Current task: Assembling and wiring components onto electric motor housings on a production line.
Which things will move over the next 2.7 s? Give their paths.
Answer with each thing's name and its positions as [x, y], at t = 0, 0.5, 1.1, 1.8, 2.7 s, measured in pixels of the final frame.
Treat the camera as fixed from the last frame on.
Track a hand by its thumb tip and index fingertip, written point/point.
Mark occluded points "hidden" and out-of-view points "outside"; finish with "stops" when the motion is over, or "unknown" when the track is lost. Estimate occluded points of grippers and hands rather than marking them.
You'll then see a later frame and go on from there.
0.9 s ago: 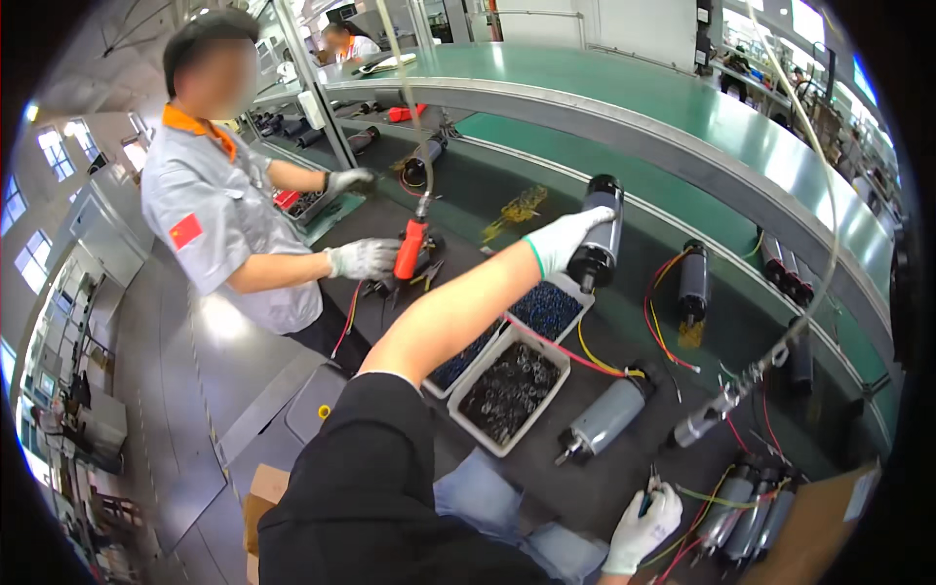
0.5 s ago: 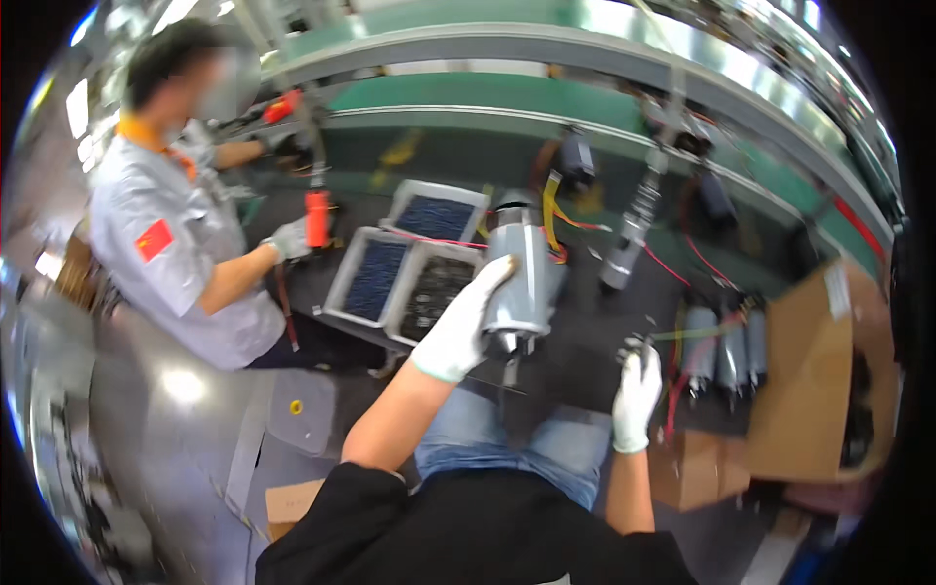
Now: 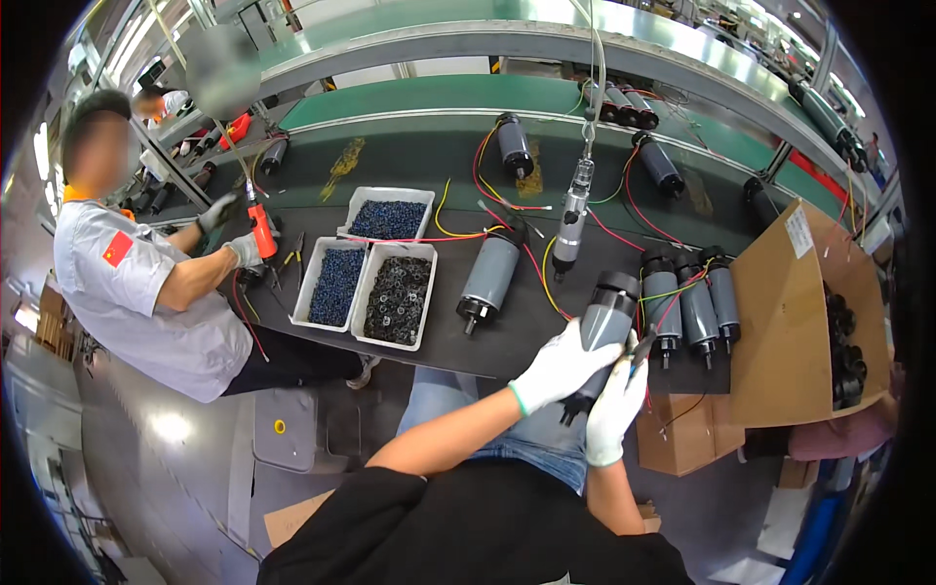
grey cylindrical motor with wires: [603, 333] [608, 306] stops
grey cylindrical motor with wires: [491, 273] [491, 273] [463, 226] [374, 104] [396, 128]
small blue-handled cutters: [642, 350] [616, 316] [624, 325] [626, 332] [626, 318]
left hand: [613, 346]/[595, 328] [534, 296]/[506, 254] [459, 208]/[482, 215] [387, 113]/[363, 102] [501, 234]/[488, 204]
right hand: [621, 357]/[633, 335] [613, 316]/[629, 298] [619, 328]/[633, 302] [618, 330]/[636, 307] [620, 329]/[631, 310]

